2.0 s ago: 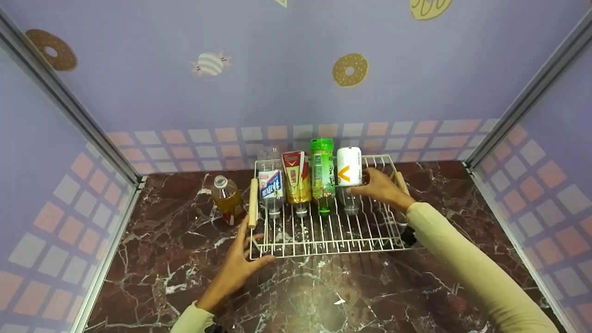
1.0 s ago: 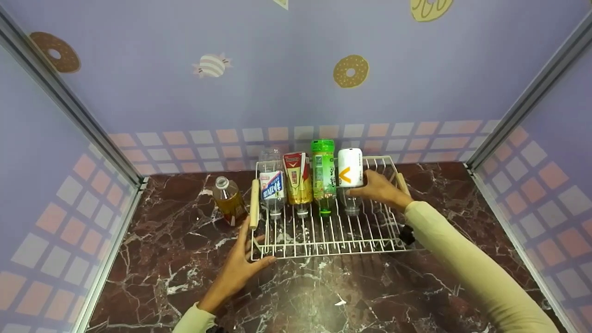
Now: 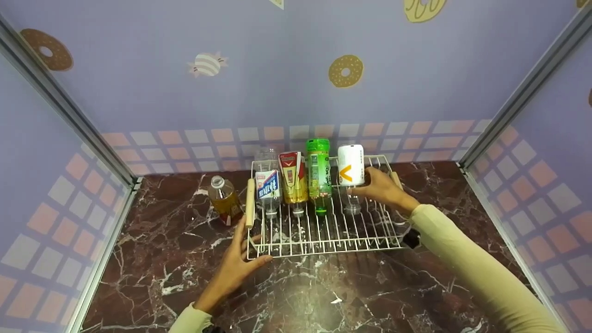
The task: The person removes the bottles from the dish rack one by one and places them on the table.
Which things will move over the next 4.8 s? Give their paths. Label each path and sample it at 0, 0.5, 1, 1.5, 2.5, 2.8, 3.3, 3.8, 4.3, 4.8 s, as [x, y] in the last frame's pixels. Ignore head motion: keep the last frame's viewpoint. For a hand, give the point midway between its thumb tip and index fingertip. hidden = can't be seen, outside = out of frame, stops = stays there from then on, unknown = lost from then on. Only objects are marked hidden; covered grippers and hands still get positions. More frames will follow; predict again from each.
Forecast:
clear bottle with white and orange label: [352, 177] [354, 178] [355, 182] [354, 187] [351, 192] [349, 192] [345, 196] [343, 199] [339, 205] [337, 208]
right hand: [349, 181] [352, 183] [355, 187] [354, 193] [352, 197] [350, 195] [347, 198] [347, 202] [345, 206] [344, 209]

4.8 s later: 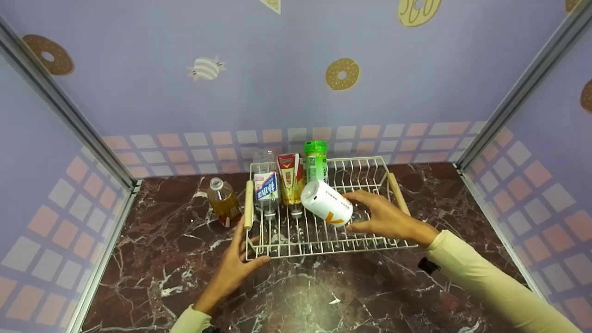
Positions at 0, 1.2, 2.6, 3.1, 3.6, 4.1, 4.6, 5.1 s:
clear bottle with white and orange label: [335, 209] [328, 218] [326, 224] [325, 229] [324, 231] [323, 232] stops
left hand: [253, 232] [253, 232] [253, 231] [253, 233] [250, 231] [260, 229] [276, 233] [291, 234]
right hand: [341, 210] [334, 220] [335, 225] [333, 227] stops

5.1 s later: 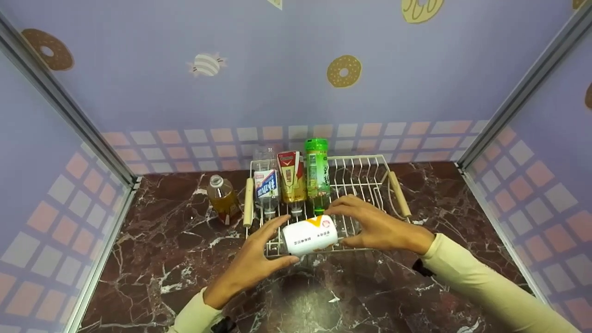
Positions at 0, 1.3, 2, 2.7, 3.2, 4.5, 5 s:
clear bottle with white and orange label: [320, 233] [318, 240] [316, 244] [312, 242] [300, 241] [261, 226] [244, 229]
left hand: [291, 233] [315, 239] [320, 243] [316, 241] [305, 240] [264, 222] [245, 222]
right hand: [330, 226] [325, 236] [322, 240] [322, 236] [326, 228] [333, 221] [333, 221]

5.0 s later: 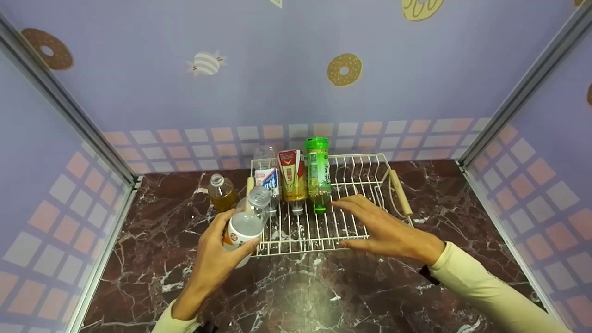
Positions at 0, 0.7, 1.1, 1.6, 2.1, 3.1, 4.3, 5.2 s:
clear bottle with white and orange label: [245, 228] [228, 238] [218, 242] [207, 250] [204, 244] [202, 232] [198, 227] [198, 227]
left hand: [246, 221] [231, 231] [220, 234] [207, 243] [203, 238] [201, 225] [195, 224] [214, 243]
right hand: [334, 220] [334, 221] [335, 221] [336, 221] [337, 221] [340, 220] [345, 220] [346, 220]

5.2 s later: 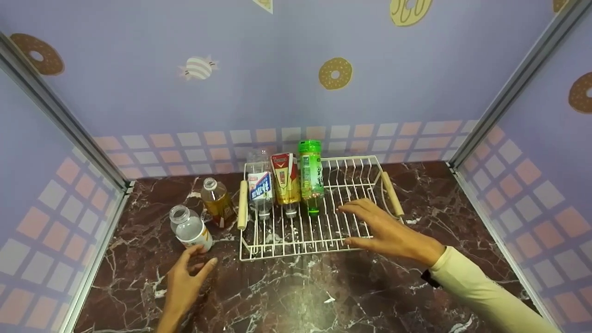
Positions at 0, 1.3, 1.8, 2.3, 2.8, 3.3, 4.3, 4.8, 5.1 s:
left hand: [207, 247] [238, 236] [243, 233] [247, 232] stops
right hand: [339, 222] [337, 221] [335, 220] [336, 220] [336, 220] [338, 220] [332, 200] [330, 195] [329, 190]

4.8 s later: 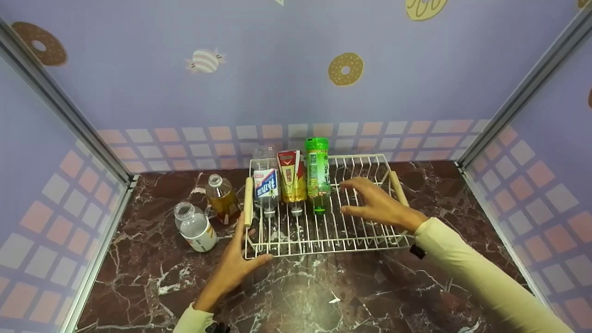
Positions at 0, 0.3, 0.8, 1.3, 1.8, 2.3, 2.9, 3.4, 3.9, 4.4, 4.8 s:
green plastic bottle: [318, 174] [318, 174] [318, 174] [318, 174] [318, 174] [318, 174] [318, 174] [319, 174] [325, 175] [333, 176] [337, 177]
right hand: [337, 194] [336, 189] [333, 182] [329, 178] [324, 176] stops

